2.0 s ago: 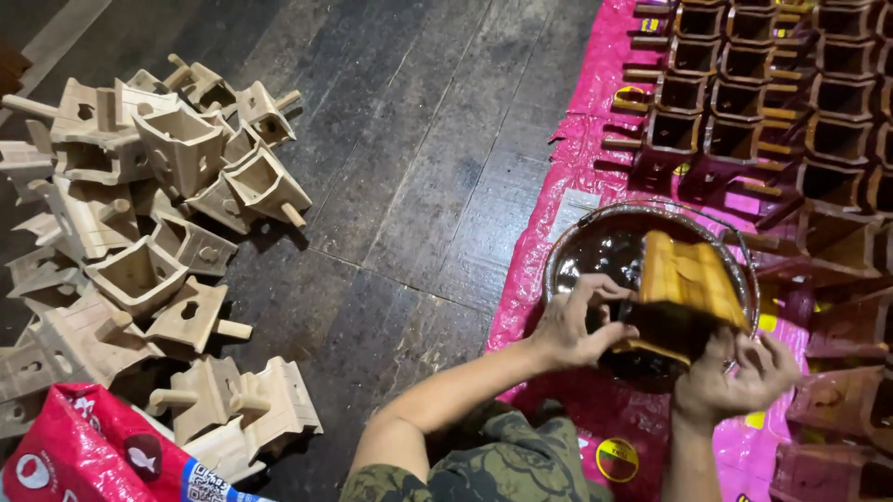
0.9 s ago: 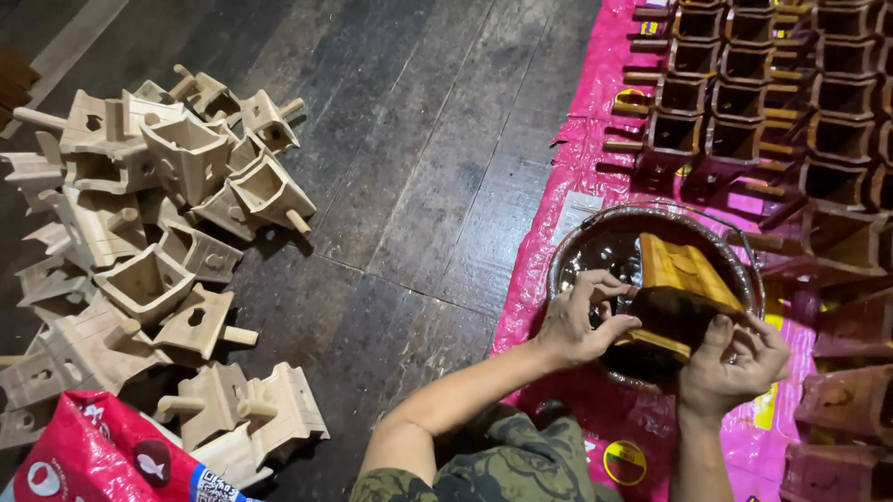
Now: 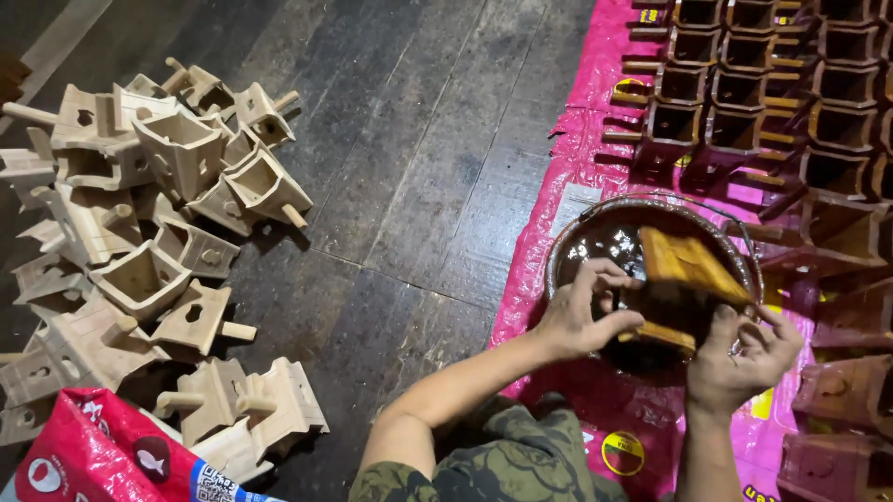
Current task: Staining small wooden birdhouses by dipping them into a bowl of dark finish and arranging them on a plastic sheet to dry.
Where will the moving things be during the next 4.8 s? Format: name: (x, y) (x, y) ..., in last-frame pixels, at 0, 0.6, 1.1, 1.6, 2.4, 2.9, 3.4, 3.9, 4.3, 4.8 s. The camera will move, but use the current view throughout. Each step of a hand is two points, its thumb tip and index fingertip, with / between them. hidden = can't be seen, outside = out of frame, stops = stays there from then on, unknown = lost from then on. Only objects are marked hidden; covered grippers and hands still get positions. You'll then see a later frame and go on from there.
small wooden birdhouse with perch: (687, 289) (695, 283) (715, 289) (694, 285) (683, 293) (675, 283) (676, 265) outside outside (868, 300)
left hand: (638, 330)/(623, 280) (639, 319)/(630, 276) (634, 321)/(633, 289) (640, 318)/(619, 265) (637, 317)/(622, 274) (626, 310)/(613, 270) (627, 295)/(606, 254) (589, 274)/(549, 229) (542, 270)/(513, 237) (544, 271)/(523, 242)
right hand: (737, 316)/(769, 320) (744, 322)/(771, 322) (747, 342)/(785, 338) (740, 325)/(780, 324) (721, 320)/(759, 323) (710, 312)/(751, 315) (699, 300)/(749, 294) outside outside outside

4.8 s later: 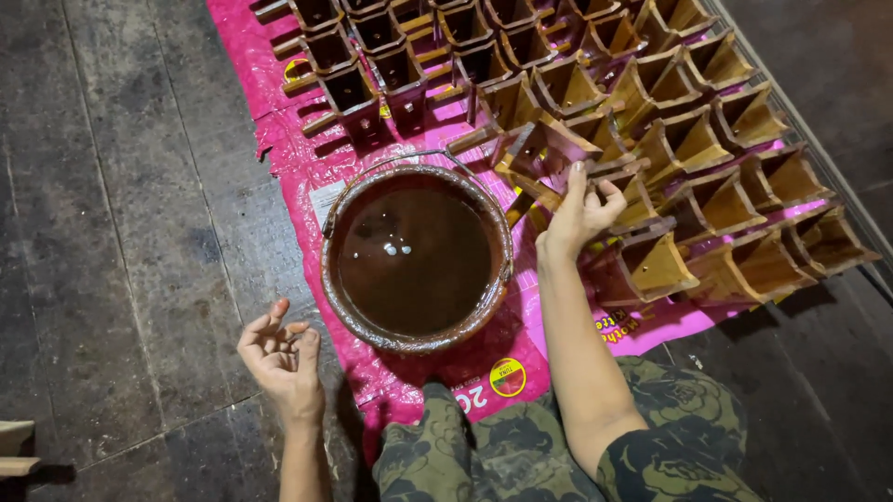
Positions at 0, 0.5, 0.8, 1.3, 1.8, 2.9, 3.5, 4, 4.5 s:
left hand: (309, 332)/(268, 320) (311, 330)/(275, 318) (313, 334)/(275, 323) (318, 332)/(278, 319) (315, 332)/(278, 319) outside outside outside outside
right hand: (581, 171)/(600, 187) (555, 185)/(561, 208) (557, 179)/(564, 200) stops

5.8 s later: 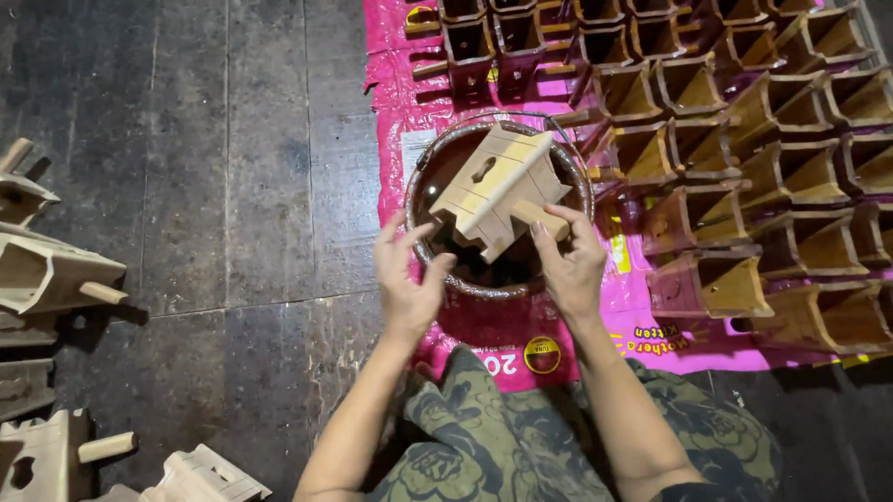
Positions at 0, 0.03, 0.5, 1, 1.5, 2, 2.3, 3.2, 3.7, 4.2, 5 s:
small wooden birdhouse with perch: (498, 188) (500, 191) (501, 203) (500, 207) (492, 212) (489, 211) (501, 204) (493, 178) (487, 179) (500, 201) (518, 170)
left hand: (455, 254)/(429, 228) (444, 253)/(418, 227) (361, 270)/(347, 260) (370, 272)/(357, 261) (364, 272)/(352, 260) (372, 256)/(359, 242) (423, 218)/(408, 196) (464, 176)/(424, 178) (463, 191)/(416, 185) (486, 214)/(441, 199) (495, 204)/(439, 189)
right hand: (538, 228)/(551, 207) (539, 227)/(551, 206) (517, 230)/(523, 211) (504, 233)/(508, 214) (502, 218)/(504, 210) (501, 210)/(502, 202) (515, 226)/(515, 210) (523, 248)/(520, 237) (542, 246)/(555, 219) (593, 218)/(631, 186) (568, 174)/(596, 139)

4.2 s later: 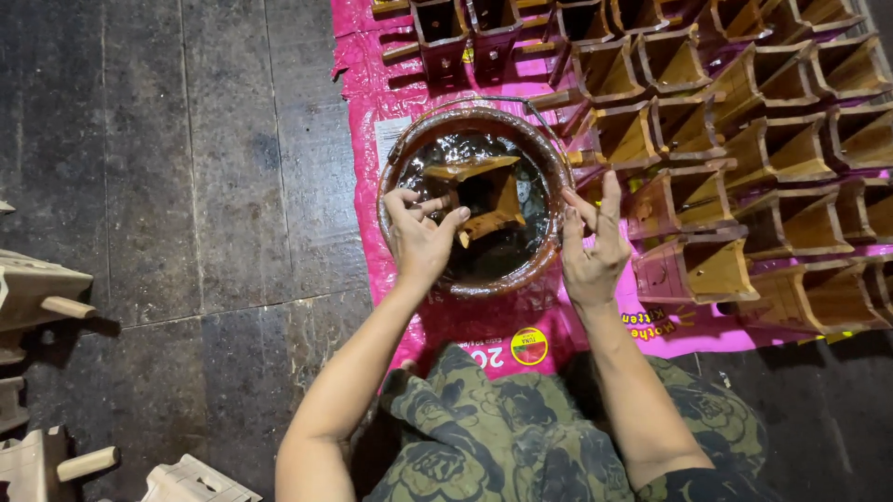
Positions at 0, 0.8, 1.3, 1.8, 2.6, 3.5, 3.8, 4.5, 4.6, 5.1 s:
small wooden birdhouse with perch: (477, 198) (489, 171) (503, 190) (521, 173) (510, 186) (507, 187) (503, 182) (512, 193) (516, 195) (503, 186)
left hand: (463, 212)/(415, 197) (467, 208)/(406, 194) (479, 228)/(422, 217) (478, 237)/(433, 218) (473, 253)/(438, 225) (468, 235)/(438, 211) (460, 236)/(432, 213) (477, 252)/(441, 221) (474, 252)/(445, 224) (472, 230)/(428, 206)
right hand: (574, 214)/(612, 180) (545, 172)/(574, 132) (557, 193)/(572, 151) (569, 211)/(617, 160) (559, 234)/(600, 199) (540, 207)/(588, 188) (543, 211)/(578, 176) (551, 216)/(595, 197) (563, 223)/(602, 203) (539, 192)/(573, 169)

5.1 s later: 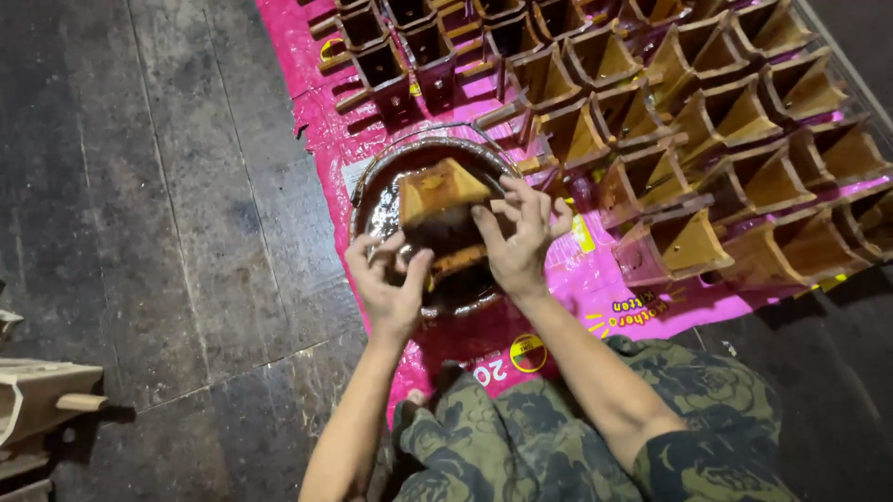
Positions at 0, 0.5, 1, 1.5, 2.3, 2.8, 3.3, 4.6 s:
small wooden birdhouse with perch: (449, 216) (453, 214) (451, 215) (456, 217) (460, 187) (638, 234) (596, 220) (594, 201)
left hand: (431, 261)/(385, 247) (423, 280)/(387, 264) (429, 274)/(382, 257) (436, 267)/(400, 251) (440, 244)/(398, 228) (369, 287)/(301, 271) (374, 314)/(324, 294) (370, 324)/(319, 308)
right hand: (482, 215)/(509, 188) (493, 244)/(519, 206) (493, 233)/(517, 211) (491, 224)/(513, 207) (505, 219)/(528, 183) (688, 227)/(703, 229) (611, 231)/(610, 250) (617, 220)/(620, 249)

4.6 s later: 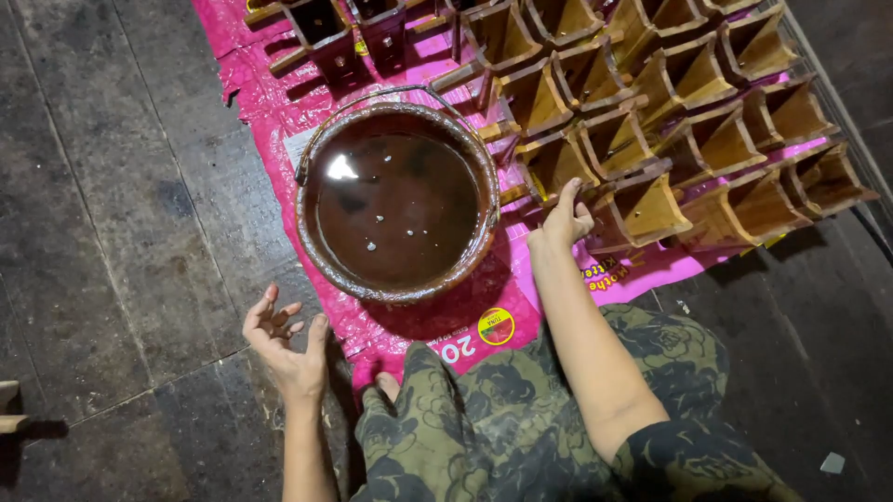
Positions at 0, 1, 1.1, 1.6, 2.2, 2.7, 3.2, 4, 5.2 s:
small wooden birdhouse with perch: hidden outside outside outside outside (323, 257) (411, 216) (383, 217) (354, 217)
left hand: (324, 314)/(264, 301) (223, 377)/(158, 381) (194, 402)/(124, 415) outside outside (300, 262)/(297, 260) (393, 223)/(375, 211) (393, 221)/(371, 159) (276, 262)/(217, 242)
right hand: (579, 186)/(581, 216) (598, 189)/(615, 213) unknown

